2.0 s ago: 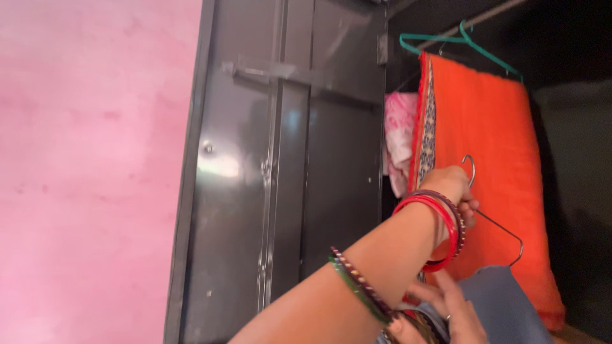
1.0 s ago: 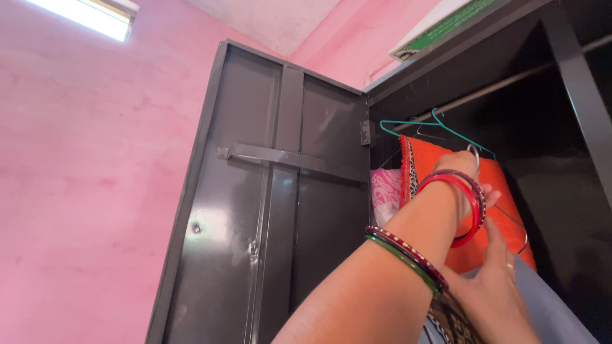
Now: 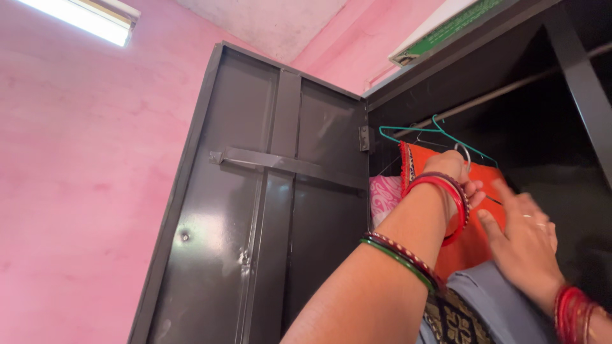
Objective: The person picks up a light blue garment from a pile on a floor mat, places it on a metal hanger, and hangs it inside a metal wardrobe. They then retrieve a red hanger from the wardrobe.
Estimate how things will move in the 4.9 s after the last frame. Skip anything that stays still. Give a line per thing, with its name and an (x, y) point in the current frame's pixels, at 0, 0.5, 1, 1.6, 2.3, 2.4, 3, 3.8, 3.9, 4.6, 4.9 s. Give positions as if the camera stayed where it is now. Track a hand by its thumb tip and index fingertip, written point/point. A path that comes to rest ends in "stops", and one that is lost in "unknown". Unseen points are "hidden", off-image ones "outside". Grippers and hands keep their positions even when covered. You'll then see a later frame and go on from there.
light blue garment with patterned border: (483, 311) (484, 294) (457, 241) (444, 175) (425, 151) (424, 149) (427, 135) (435, 131) (434, 134) (439, 148) (437, 150)
metal wire hanger: (469, 189) (493, 188) (480, 141) (461, 94) (442, 84) (441, 83) (444, 75) (448, 63) (449, 65) (447, 71) (448, 66)
left hand: (459, 177)/(468, 167) (463, 192)/(455, 204) (417, 161)/(396, 144) (410, 143)/(388, 101) (398, 116)/(391, 74) (400, 114)/(390, 76) (409, 88)/(403, 72) (417, 94)/(408, 63) (418, 97)/(408, 66) (432, 97)/(393, 50) (438, 107)/(391, 92)
right hand: (480, 213)/(500, 179) (526, 210)/(517, 189) (517, 160)/(517, 147) (494, 112)/(492, 102) (468, 104)/(470, 104) (465, 105)/(466, 106) (469, 98)/(468, 101) (472, 83)/(472, 85) (474, 82)/(474, 85) (458, 93)/(470, 89) (463, 100)/(469, 101)

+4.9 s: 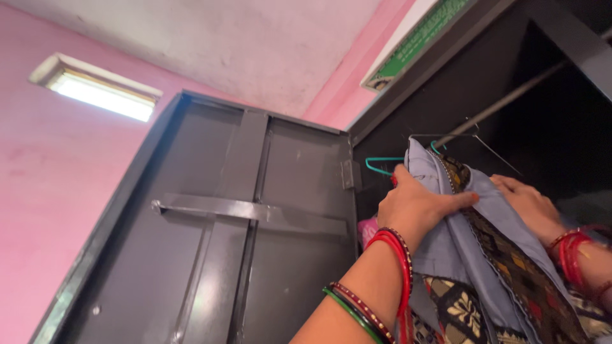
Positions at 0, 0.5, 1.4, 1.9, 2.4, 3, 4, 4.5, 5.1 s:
light blue garment with patterned border: (473, 253) (474, 273) (454, 288) (467, 281) (443, 261) (405, 264) (478, 249) (475, 246) (454, 245)
metal wire hanger: (471, 143) (444, 168) (421, 202) (437, 209) (423, 208) (397, 193) (456, 155) (454, 152) (455, 148)
left hand: (475, 202)/(401, 177) (483, 276)/(435, 259) (480, 308)/(443, 252) (512, 331)/(483, 278) (509, 340)/(482, 287) (451, 303)/(434, 274) (476, 202)/(396, 179) (444, 203)/(430, 191) (410, 208)/(400, 205)
right hand: (493, 182)/(499, 182) (498, 224)/(495, 223) (490, 270)/(486, 259) (518, 287)/(511, 273) (507, 305)/(515, 285) (465, 289)/(473, 263) (492, 200)/(521, 195) (485, 202)/(513, 182) (476, 226)/(495, 191)

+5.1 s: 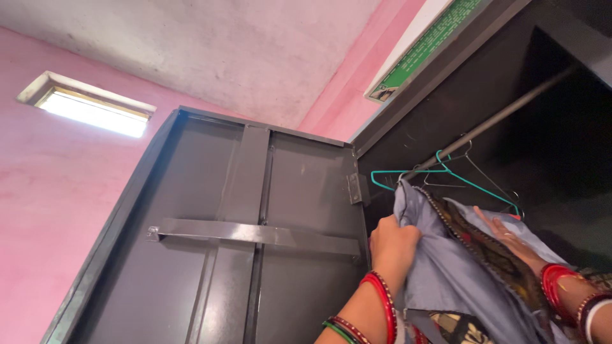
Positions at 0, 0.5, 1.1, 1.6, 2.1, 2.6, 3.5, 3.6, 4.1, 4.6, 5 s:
light blue garment with patterned border: (464, 272) (478, 275) (445, 287) (323, 324) stops
metal wire hanger: (464, 165) (455, 168) (412, 182) (324, 241) stops
red hanger: hidden hidden hidden (552, 168) (552, 168) (552, 168) (540, 90) (537, 93) (548, 91) (595, 184) outside
left hand: (414, 231)/(403, 226) (433, 231)/(389, 205) (442, 250)/(412, 220) (486, 240)/(450, 206) (508, 235)/(469, 205) (518, 200)/(474, 173) (550, 174)/(507, 157) (551, 173)/(511, 157) (558, 169)/(527, 169) (561, 191)/(526, 181) (600, 283)/(554, 234)
right hand: (483, 244)/(502, 205) (490, 282)/(504, 232) (471, 266)/(465, 239) (452, 262)/(448, 219) (518, 246)/(527, 194) (533, 189)/(604, 125) (563, 70)/(579, 39) (558, 74)/(568, 24) (569, 72)/(570, 58) outside (600, 219)/(609, 195)

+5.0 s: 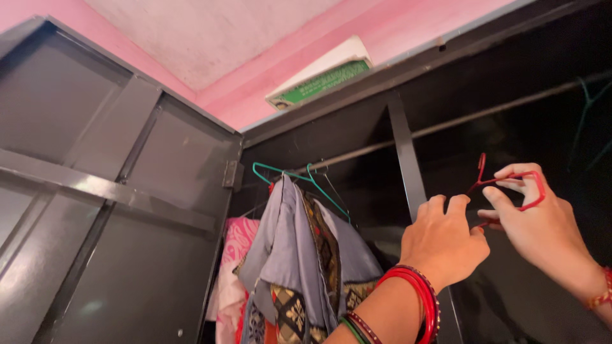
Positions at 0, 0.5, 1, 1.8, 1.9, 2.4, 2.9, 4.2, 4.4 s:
red hanger: (499, 191) (525, 294) outside hidden hidden outside hidden hidden hidden
left hand: (479, 229)/(461, 198) (512, 303)/(497, 267) outside outside outside outside unknown
right hand: (491, 191)/(500, 177) (488, 249)/(504, 235) (474, 300)/(517, 287) outside outside outside outside unknown

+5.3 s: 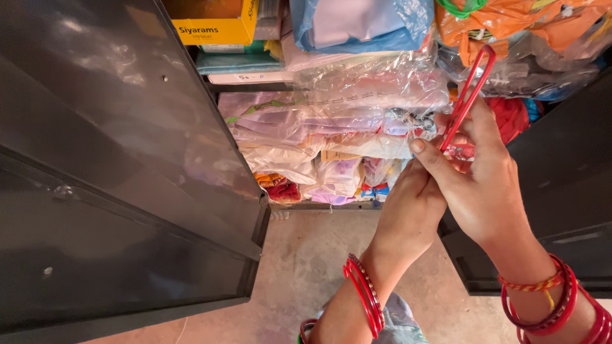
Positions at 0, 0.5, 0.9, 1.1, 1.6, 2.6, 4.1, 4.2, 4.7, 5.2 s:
red hanger: (456, 117) (456, 124) (448, 129) (445, 131) (417, 161) (308, 219) (182, 261) (218, 250) (374, 218) (427, 241)
left hand: (443, 183)/(457, 162) (442, 193)/(453, 170) (434, 190)/(443, 169) (432, 202)/(435, 169) (405, 227)/(420, 207) (320, 298)/(331, 257) (225, 337)/(230, 285) (252, 324)/(263, 280) (374, 300)/(390, 273) (409, 313)/(433, 282)
right hand: (414, 146)/(456, 97) (417, 153)/(455, 103) (408, 158)/(444, 109) (407, 162)/(445, 112) (379, 200)/(418, 135) (269, 282)/(302, 187) (144, 338)/(168, 230) (177, 321)/(208, 218) (330, 262)/(373, 190) (376, 265)/(438, 212)

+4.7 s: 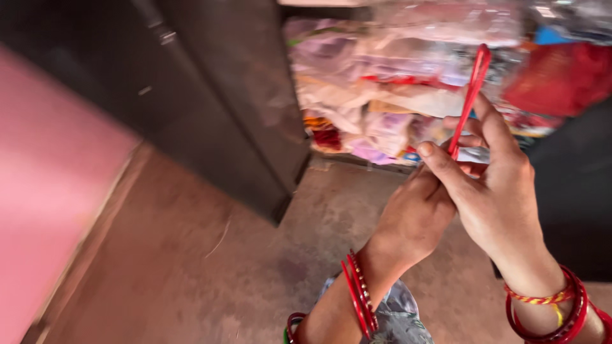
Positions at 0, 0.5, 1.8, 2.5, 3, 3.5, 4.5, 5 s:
red hanger: (463, 119) (512, 139) outside hidden hidden hidden hidden hidden
left hand: (453, 198)/(469, 178) (489, 203)/(512, 181) outside unknown
right hand: (426, 148)/(468, 89) (463, 158)/(526, 112) unknown

